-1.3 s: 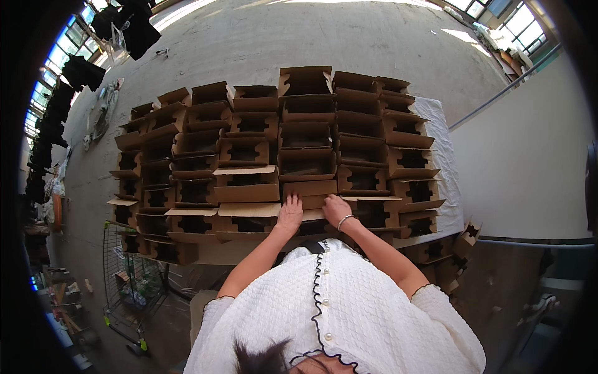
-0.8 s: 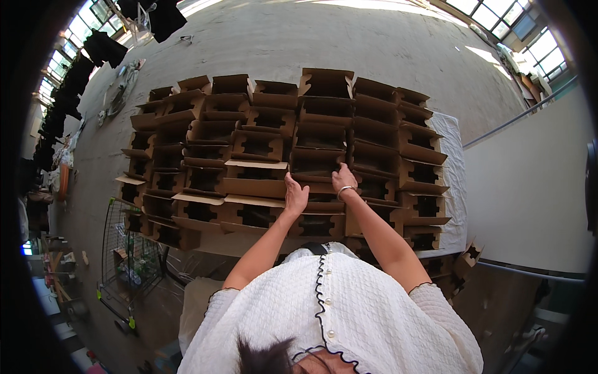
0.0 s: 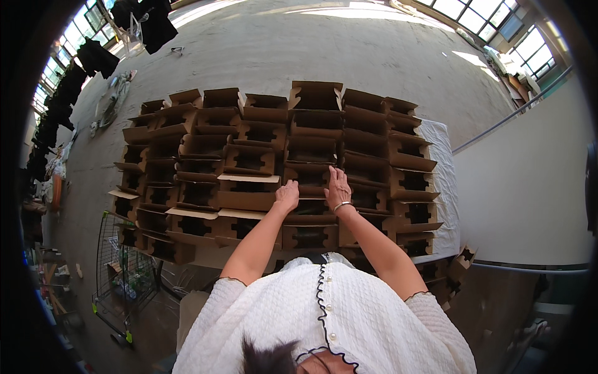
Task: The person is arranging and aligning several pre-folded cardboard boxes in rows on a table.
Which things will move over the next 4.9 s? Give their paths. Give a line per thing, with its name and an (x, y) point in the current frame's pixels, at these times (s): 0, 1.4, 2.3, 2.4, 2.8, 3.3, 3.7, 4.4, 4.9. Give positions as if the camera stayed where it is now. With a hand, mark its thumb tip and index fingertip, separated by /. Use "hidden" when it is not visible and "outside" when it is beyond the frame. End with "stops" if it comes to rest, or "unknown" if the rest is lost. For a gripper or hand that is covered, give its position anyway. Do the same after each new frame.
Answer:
left hand: (293, 195)/(294, 187) (298, 166)/(292, 147) (295, 160)/(296, 156) (298, 159)/(298, 153) (294, 157)/(294, 129) (302, 155)/(300, 129) (301, 155)/(300, 131) (297, 135)/(296, 135) (298, 122)/(297, 110)
right hand: (327, 189)/(331, 167) (329, 182)/(333, 151) (313, 178)/(325, 159) (317, 161)/(328, 146) (332, 131)/(347, 120) (331, 138)/(341, 124) (332, 150)/(330, 138) (336, 137)/(336, 134) (336, 140)/(337, 141)

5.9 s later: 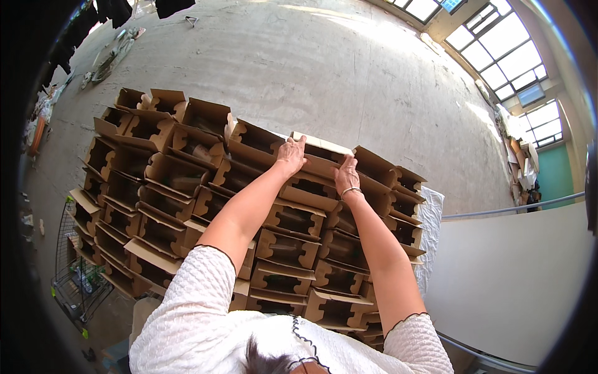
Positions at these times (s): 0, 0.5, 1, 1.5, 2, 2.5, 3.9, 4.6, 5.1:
left hand: (306, 162)/(303, 137) (288, 179)/(293, 161) (242, 296)/(244, 290) (249, 309)/(255, 300) (286, 335)/(292, 332) (292, 340)/(303, 331) (307, 316)/(308, 302) (317, 308)/(334, 292) (316, 310)/(321, 294)
right hand: (334, 168)/(349, 154) (341, 169)/(341, 155) (333, 181)/(340, 160) (342, 306)/(347, 298) (336, 344)/(345, 337) (335, 341)/(333, 332) (335, 333)/(336, 330) (346, 309)/(353, 302) (346, 312)/(357, 307)

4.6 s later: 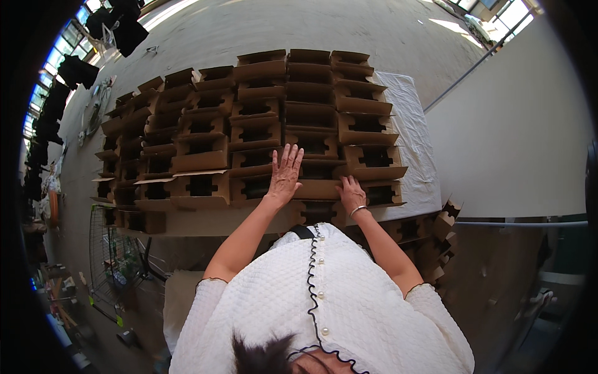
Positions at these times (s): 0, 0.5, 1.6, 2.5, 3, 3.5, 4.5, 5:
left hand: (300, 183)/(301, 150) (306, 193)/(302, 171) (311, 161)/(302, 152) (306, 144)/(287, 122) (307, 137)/(297, 132) (294, 124)/(293, 115) (300, 111)/(302, 93) (296, 128)/(293, 108)
right hand: (338, 187)/(342, 177) (338, 188)/(345, 176) (332, 154)/(330, 132) (335, 143)/(330, 121) (320, 153)/(321, 121) (334, 133)/(332, 117) (328, 133)/(329, 116) (324, 126)/(328, 95)

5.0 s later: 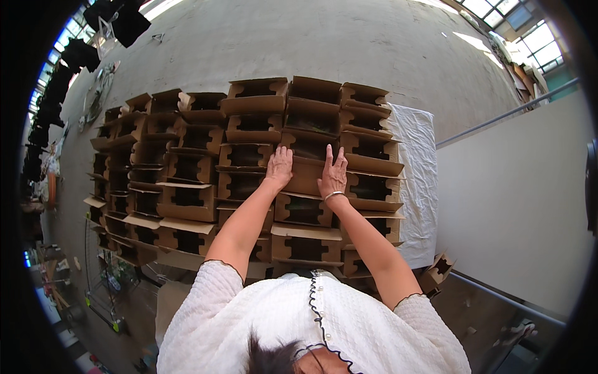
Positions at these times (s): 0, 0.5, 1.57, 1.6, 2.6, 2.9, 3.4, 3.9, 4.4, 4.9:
left hand: (291, 175)/(289, 152) (290, 175)/(289, 154) (297, 175)/(293, 159) (297, 173)/(292, 157) (290, 152)/(290, 132) (290, 155)/(290, 140) (297, 143)/(286, 117) (304, 143)/(293, 139) (302, 150)/(294, 134) (308, 151)/(295, 130)
right hand: (322, 179)/(331, 146) (322, 170)/(336, 141) (313, 177)/(328, 150) (313, 175)/(328, 150) (325, 154)/(325, 148) (326, 151)/(325, 143) (325, 150)/(323, 140) (319, 150)/(335, 115) (321, 152)/(334, 113) (310, 149)/(324, 122)

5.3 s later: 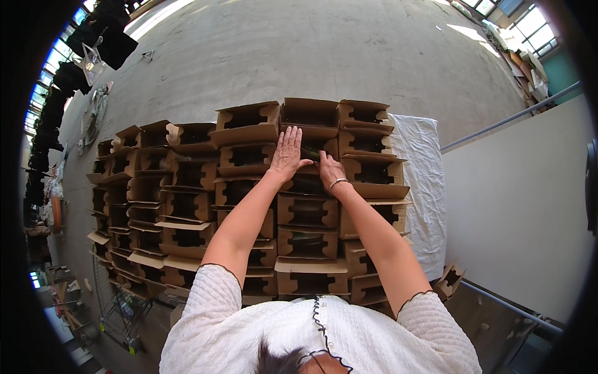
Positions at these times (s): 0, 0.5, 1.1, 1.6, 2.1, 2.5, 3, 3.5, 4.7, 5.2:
left hand: (311, 162)/(301, 128) (313, 166)/(302, 139) (309, 149)/(298, 117) (302, 145)/(292, 107) (303, 144)/(297, 114) (301, 132)/(298, 115) (300, 266)/(299, 252) (300, 284)/(293, 259) (361, 299)/(363, 283) (360, 280)/(367, 267)
right hand: (318, 163)/(322, 151) (324, 164)/(323, 154) (331, 147)/(333, 128) (319, 147)/(334, 112) (318, 138)/(333, 104) (316, 129)/(324, 116) (326, 122)/(326, 120) (377, 200)/(375, 191) (386, 287)/(395, 280) (383, 282)/(396, 266)

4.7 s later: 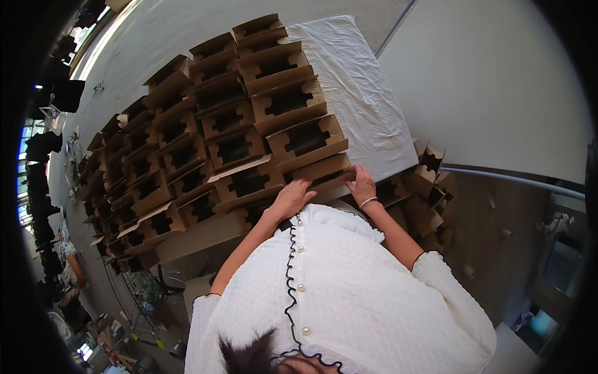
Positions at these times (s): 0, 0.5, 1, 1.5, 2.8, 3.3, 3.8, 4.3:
brown cardboard box: (275, 66) (275, 66) (275, 66) (275, 66) (275, 66) (276, 72) (280, 81) (279, 74)
left hand: (311, 197)/(309, 180) (293, 170)/(290, 151) (293, 153)/(288, 138) (295, 162)/(290, 142) (292, 129)/(284, 108) (270, 68)/(259, 50) (281, 98)/(271, 84) (292, 130)/(288, 117)
right hand: (344, 182)/(351, 171) (342, 179)/(351, 158) (339, 145)/(342, 129) (336, 120)/(339, 106) (294, 91)/(293, 77) unknown

